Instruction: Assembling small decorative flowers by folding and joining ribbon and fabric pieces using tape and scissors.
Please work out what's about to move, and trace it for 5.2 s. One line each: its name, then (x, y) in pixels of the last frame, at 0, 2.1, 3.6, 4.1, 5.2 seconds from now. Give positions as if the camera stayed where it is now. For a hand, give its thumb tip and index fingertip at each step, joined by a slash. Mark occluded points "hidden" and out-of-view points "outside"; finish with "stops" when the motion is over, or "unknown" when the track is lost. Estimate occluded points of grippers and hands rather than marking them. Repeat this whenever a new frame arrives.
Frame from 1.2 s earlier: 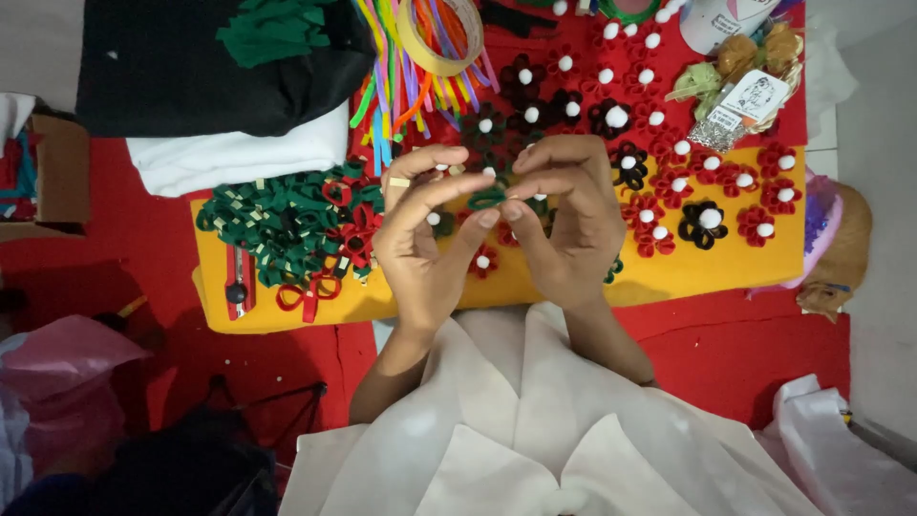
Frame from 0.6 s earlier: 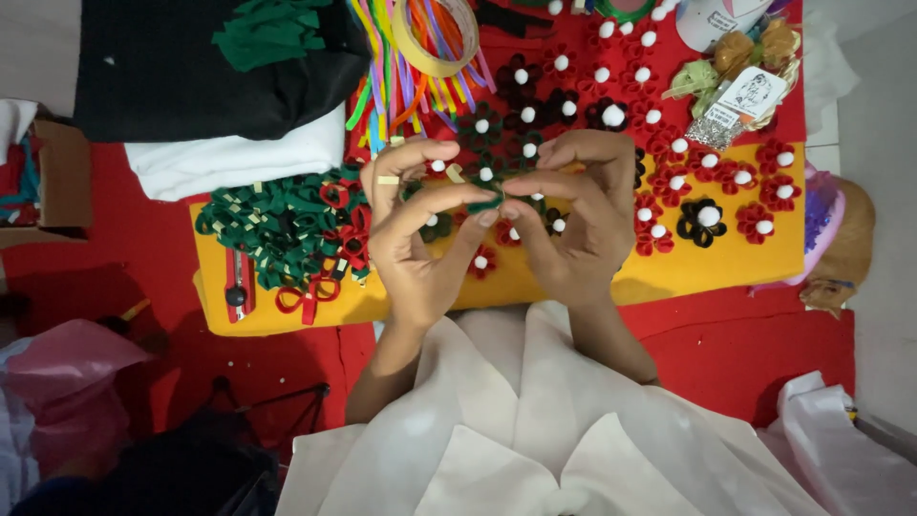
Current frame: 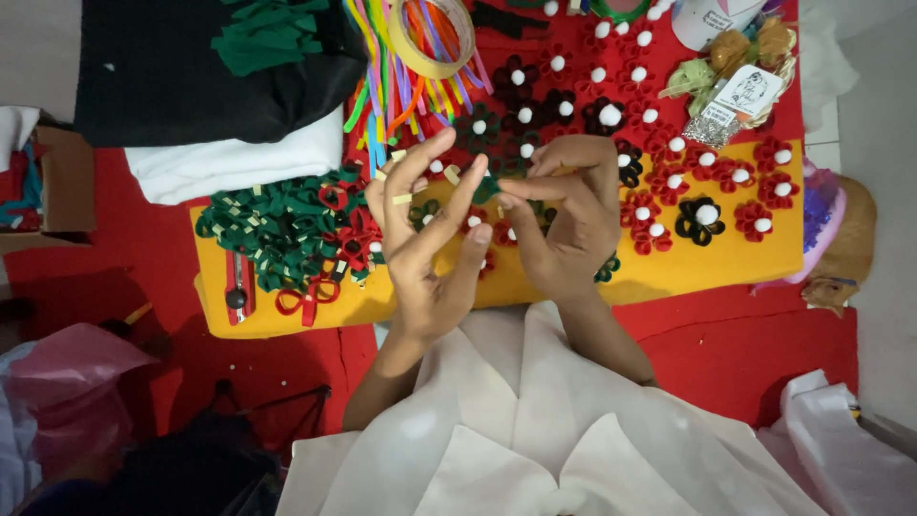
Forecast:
green felt strip: hidden hidden (305, 51) (466, 163) (470, 188)
left hand: (491, 227)/(492, 165) outside (319, 74)/outside (462, 212)/(446, 126) (479, 198)/(481, 193)
right hand: (501, 193)/(506, 189) (517, 167)/(501, 163) (460, 174)/(461, 140) (488, 145)/(494, 136) (487, 176)/(481, 174)

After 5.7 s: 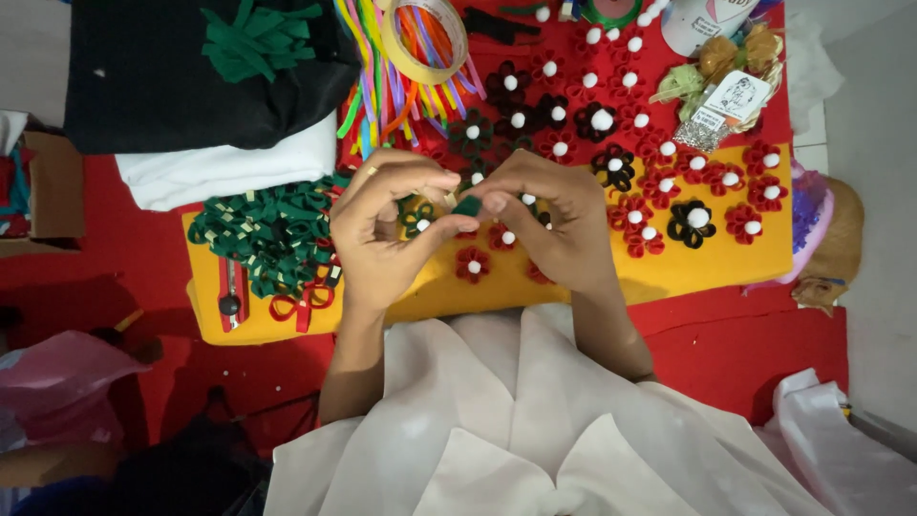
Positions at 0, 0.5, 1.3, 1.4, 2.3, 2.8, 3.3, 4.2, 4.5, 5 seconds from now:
green felt strip: (467, 206) (469, 206) (444, 206) (439, 211) (479, 212) (489, 215) (498, 217) (486, 190) (457, 198) hidden
left hand: (478, 214)/(455, 180) (487, 222)/(469, 175) (448, 208)/(448, 203) (442, 213)/(447, 210) (487, 206)/(472, 203) (501, 217)/(486, 212) (510, 222)/(497, 210) (494, 242)/(483, 160) (455, 212)/(448, 205) (335, 209)/(330, 184)
right hand: (486, 195)/(473, 199) (488, 194)/(482, 196) (495, 181)/(484, 174) (497, 177)/(486, 167) (519, 188)/(509, 192) (509, 203)/(514, 194) (512, 200)/(529, 187) (497, 196)/(504, 187) (469, 204)/(476, 192) (485, 178)/(489, 152)

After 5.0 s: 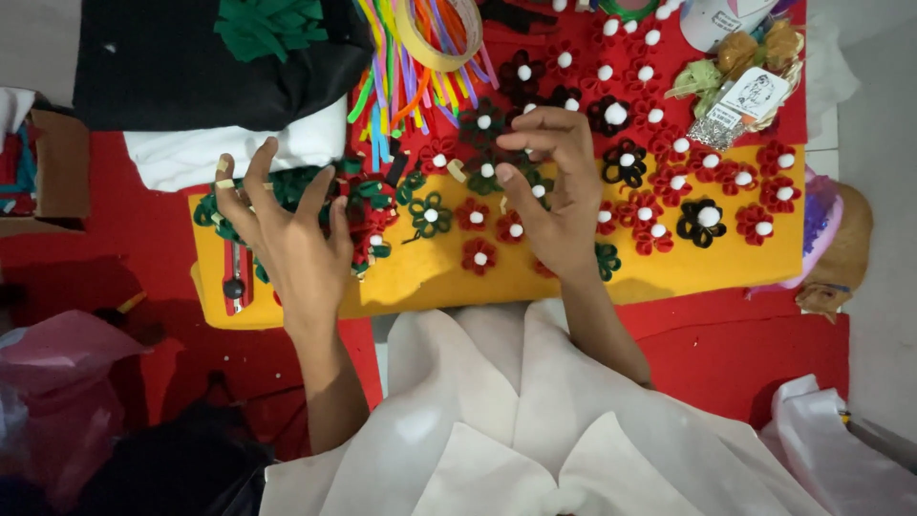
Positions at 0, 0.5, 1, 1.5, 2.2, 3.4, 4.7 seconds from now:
left hand: (341, 199)/(336, 173) (425, 188)/(418, 173) (352, 184)/(344, 186) (373, 215)/(366, 187) (273, 195)/(280, 168) (287, 167)/(256, 171) (271, 183)/(267, 171)
right hand: (496, 172)/(501, 145) (510, 155)/(506, 148) (522, 151)/(514, 151) (523, 160)/(524, 151) (516, 163)/(517, 152) (525, 155)/(518, 155) (518, 156)/(511, 156)

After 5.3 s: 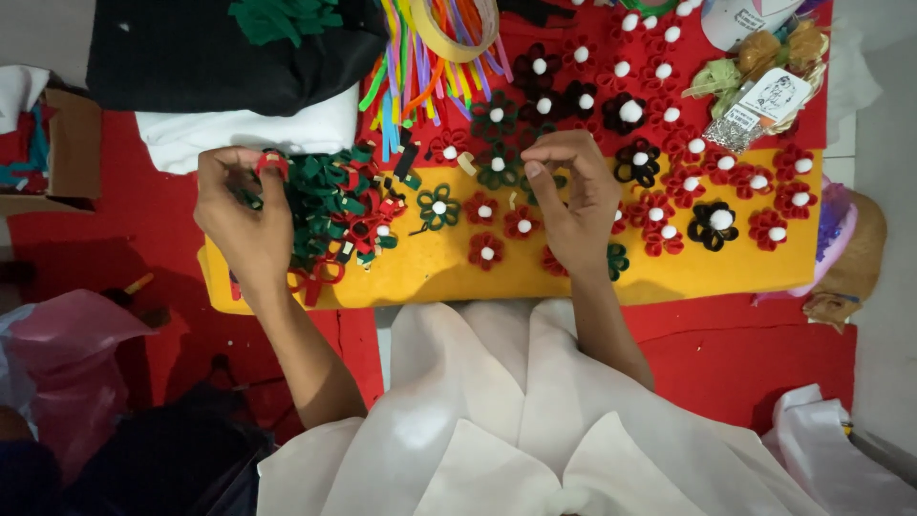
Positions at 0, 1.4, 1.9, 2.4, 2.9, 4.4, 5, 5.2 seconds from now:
red felt loop: (271, 163) (353, 217) (378, 223) (406, 226) stops
left hand: (264, 166)/(259, 158) (350, 217)/(324, 190) (376, 228)/(356, 202) (375, 202)/(316, 192) (330, 179)/(327, 169) (317, 220)/(301, 216) (341, 230)/(307, 201) (287, 168)/(179, 109)
right hand: (531, 154)/(524, 154) (462, 190)/(463, 180) (409, 183)/(418, 174) (340, 165)/(334, 144) (371, 149)/(374, 153) (356, 165)/(362, 157) (418, 151)/(418, 146) (448, 154)/(440, 137)

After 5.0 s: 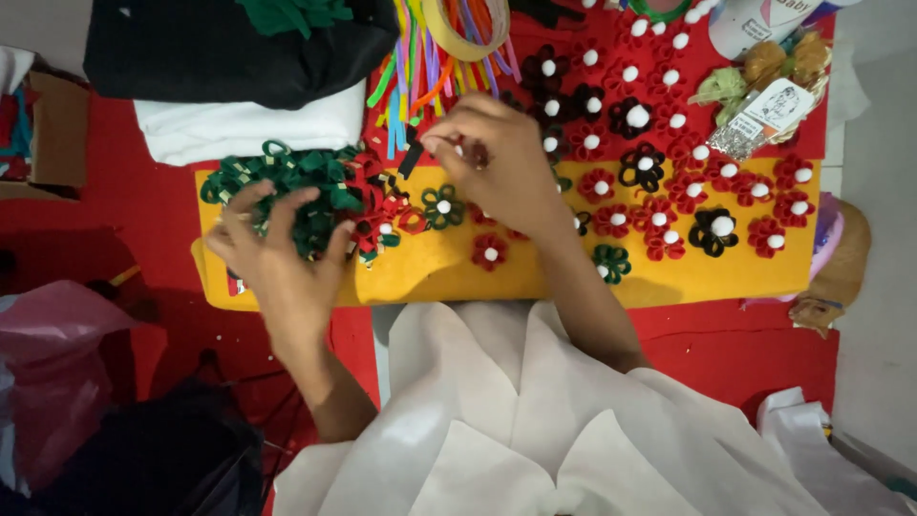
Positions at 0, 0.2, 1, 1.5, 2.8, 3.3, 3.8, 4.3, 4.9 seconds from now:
green felt strip: hidden hidden hidden hidden (547, 159) (537, 147) (542, 174) (547, 197) (540, 213)
left hand: (348, 224)/(315, 194) (301, 159)/(197, 94) (434, 297)/(401, 66) outside (533, 163)/(533, 159) (510, 150)/(528, 142) (543, 202)/(535, 148) (540, 210)/(529, 195) (543, 236)/(525, 213)
right hand: (430, 146)/(431, 142) (461, 151)/(454, 132) (476, 158)/(485, 149) (557, 143)/(564, 124) (554, 141)/(629, 105) (535, 162)/(585, 122) (552, 179)/(614, 125) (602, 185)/(608, 180) (555, 208)/(567, 201)

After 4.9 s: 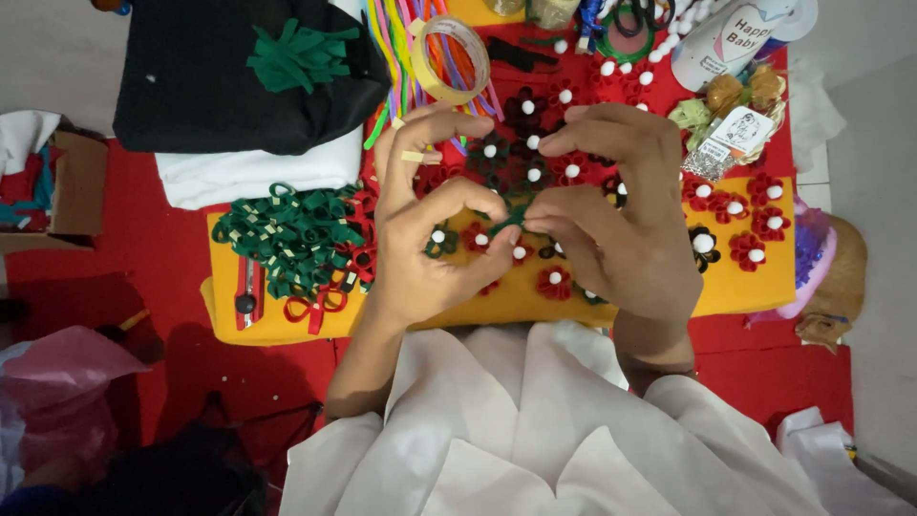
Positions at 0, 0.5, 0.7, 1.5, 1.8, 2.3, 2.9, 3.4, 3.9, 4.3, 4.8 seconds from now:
green felt strip: (510, 219) (522, 224) (523, 225) (536, 218) (534, 216) (534, 206) (487, 219) (353, 206) hidden hidden hidden
green felt strip: hidden hidden hidden hidden hidden hidden hidden hidden hidden (256, 37) (230, 32)
left hand: (515, 240)/(496, 220) (525, 249)/(510, 227) (526, 247)/(513, 229) (539, 231)/(532, 210) (529, 227)/(531, 208) (512, 227)/(515, 175) (477, 230)/(474, 222) (359, 214)/(347, 208) (264, 67)/(242, 58) (236, 43)/(231, 45) (220, 38)/(209, 50)
right hand: (523, 214)/(533, 207) (527, 210)/(540, 204) (531, 208)/(540, 202) (559, 212)/(567, 205) (547, 217)/(558, 205) (554, 214)/(563, 213) (500, 228)/(505, 216) (515, 211)/(510, 187) (536, 202)/(538, 184) (553, 202)/(554, 187) (552, 205)/(552, 192)

